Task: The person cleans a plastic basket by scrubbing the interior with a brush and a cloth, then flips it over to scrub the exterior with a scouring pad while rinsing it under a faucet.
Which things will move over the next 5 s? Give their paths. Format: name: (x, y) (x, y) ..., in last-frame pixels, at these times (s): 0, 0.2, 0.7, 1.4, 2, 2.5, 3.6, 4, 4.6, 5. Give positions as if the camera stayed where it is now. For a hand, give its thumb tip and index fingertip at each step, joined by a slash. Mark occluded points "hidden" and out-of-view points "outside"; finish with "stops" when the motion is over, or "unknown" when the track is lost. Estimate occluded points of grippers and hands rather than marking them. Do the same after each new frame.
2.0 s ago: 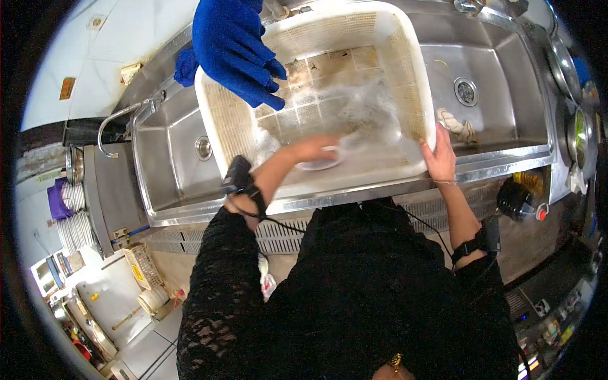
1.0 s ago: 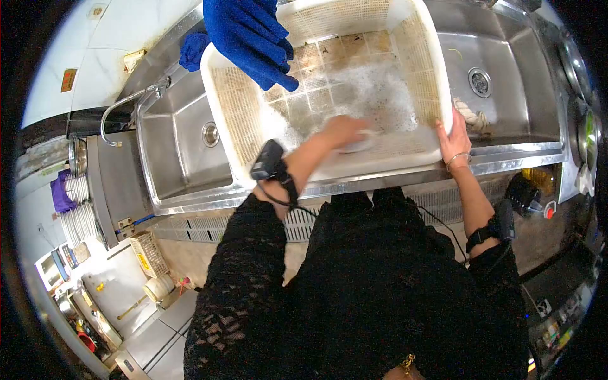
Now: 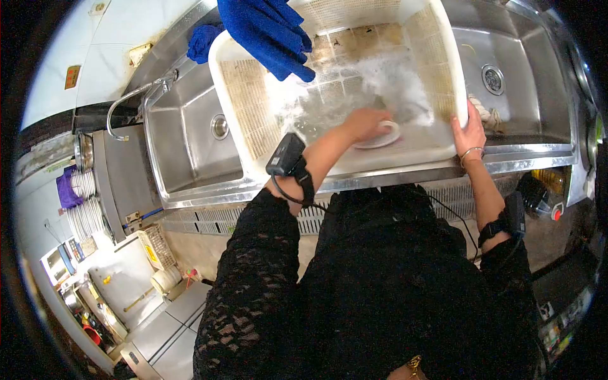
white scrub brush with pink bristles: (377, 135) (297, 141) (291, 143) (341, 124) (283, 158) (273, 160) (280, 150) (293, 146) (294, 133) (294, 133)
left hand: (383, 130)/(386, 118) (312, 133)/(313, 123) (307, 135)/(309, 127) (332, 120)/(339, 110) (297, 164)/(292, 142) (291, 164)/(286, 152) (293, 159)/(297, 137) (302, 152)/(308, 129) (259, 86)/(252, 76) (233, 8)/outside

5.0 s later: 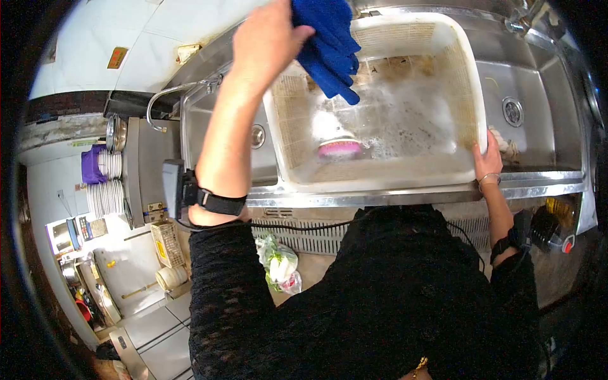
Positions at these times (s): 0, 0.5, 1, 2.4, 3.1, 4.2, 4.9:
white scrub brush with pink bristles: (339, 145) (339, 145) (339, 145) (391, 142) (409, 155) (380, 162) (344, 134)
large blue towel: (325, 46) (273, 29) (291, 37) stops
left hand: (304, 28)/outside (248, 16)/outside (305, 56)/(301, 34) (399, 154)/(395, 128) (403, 172)/(414, 148) (366, 179)/(381, 152) (345, 151)/(339, 120)
right hand: (477, 144)/(488, 129) (476, 143)/(487, 129) (477, 142)/(487, 129) (486, 137)/(486, 131) stops

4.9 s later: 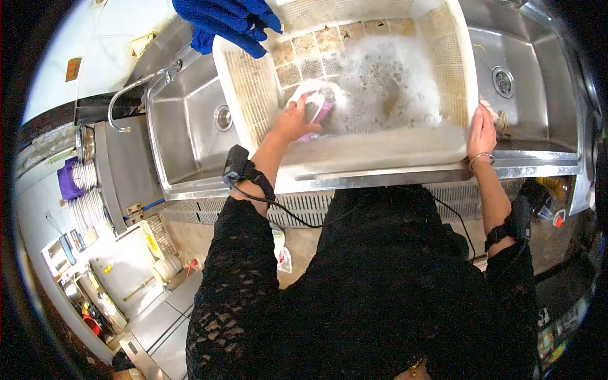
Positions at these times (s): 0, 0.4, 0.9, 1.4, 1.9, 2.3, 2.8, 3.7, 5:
white scrub brush with pink bristles: (313, 112) (300, 148) (407, 124) (433, 39) (447, 65) (458, 111) (435, 102) (434, 44) (461, 49)
left hand: (317, 128)/(308, 94) (308, 157)/(317, 124) (414, 134)/(405, 99) (432, 33)/(424, 34) (440, 53)/(433, 57) (459, 110)/(443, 93) (437, 97)/(421, 79) (435, 56)/(422, 41) (458, 56)/(445, 39)

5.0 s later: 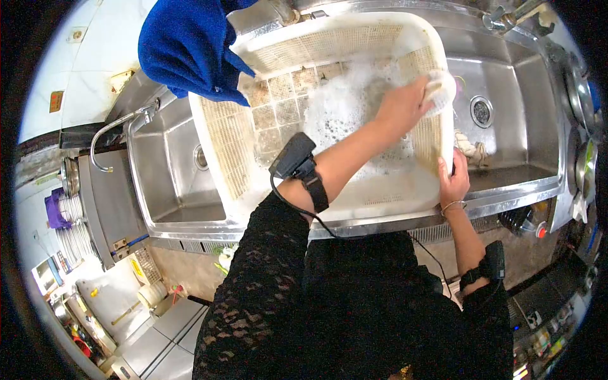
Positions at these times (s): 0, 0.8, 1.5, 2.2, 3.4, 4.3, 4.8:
white plastic basket: (323, 118) (322, 122) (324, 122) (334, 121) (329, 120) (307, 134) (304, 138)
white scrub brush with pink bristles: (438, 93) (427, 80) (312, 89) (325, 115) (414, 129) (254, 212) (254, 212)
left hand: (433, 106)/(421, 88) (432, 91)/(416, 73) (311, 90)/(299, 85) (316, 117)/(308, 106) (413, 125)/(405, 113) (309, 210)/(296, 200) (323, 229)/(307, 211)
right hand: (443, 157)/(452, 146) (439, 161)/(452, 146) (439, 160)/(451, 147) (439, 161)/(451, 148) (444, 159)/(451, 148) (315, 15)/(334, 11) (319, 13)/(338, 12)

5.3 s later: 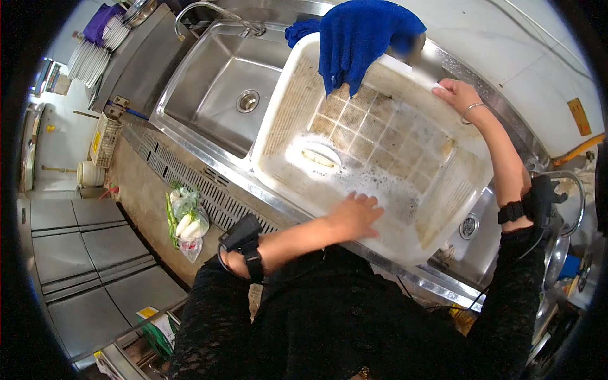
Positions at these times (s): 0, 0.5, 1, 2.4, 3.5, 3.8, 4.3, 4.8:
white plastic basket: (374, 150) (370, 169) (375, 184) (339, 90) (340, 96) (350, 104) (342, 103) (404, 116)
left hand: (375, 235)/(380, 210) (373, 259)/(381, 255) (383, 269)/(391, 262) (231, 97)/(249, 93) (201, 78)/(220, 73) (211, 95)/(226, 81) (179, 101)/(203, 86) (182, 94)/(200, 82)
right hand: (434, 91)/(443, 95) (425, 91)/(434, 96) (435, 76)/(437, 71) (493, 126)/(496, 112) (437, 99)/(435, 95) (427, 92)/(430, 89) (434, 108)/(434, 96) (499, 73)/(475, 59)

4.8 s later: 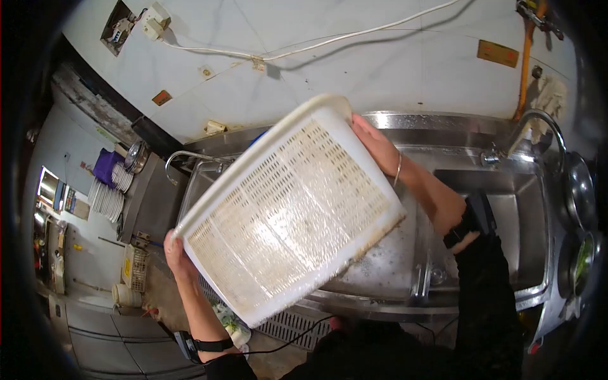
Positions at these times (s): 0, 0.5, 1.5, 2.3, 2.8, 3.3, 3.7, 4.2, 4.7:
white plastic basket: (290, 211) (216, 210) (172, 221) (176, 219) (198, 245) (296, 251) (323, 219) (427, 217) (451, 242)
large blue towel: (258, 139) (266, 135) (280, 129) (295, 108) (290, 113) (287, 117) stops
curved metal faucet spout: hidden hidden (309, 131) (310, 134) hidden hidden hidden (242, 157) (242, 157)
left hand: (175, 238)/(184, 229) (86, 218)/(104, 203) (88, 238)/(96, 241) (90, 232)/(96, 235) (88, 207)/(92, 203) (245, 180)/(244, 151) (240, 236)/(244, 229) (306, 234)/(298, 218) (319, 232)/(316, 225)
right hand: (353, 123)/(338, 125) (305, 62)/(295, 67) (285, 110)/(305, 101) (291, 101)/(319, 100) (290, 106)/(297, 98) (353, 195)/(384, 203) (366, 167)/(386, 182) (564, 199)/(560, 184) (514, 362)/(518, 343)

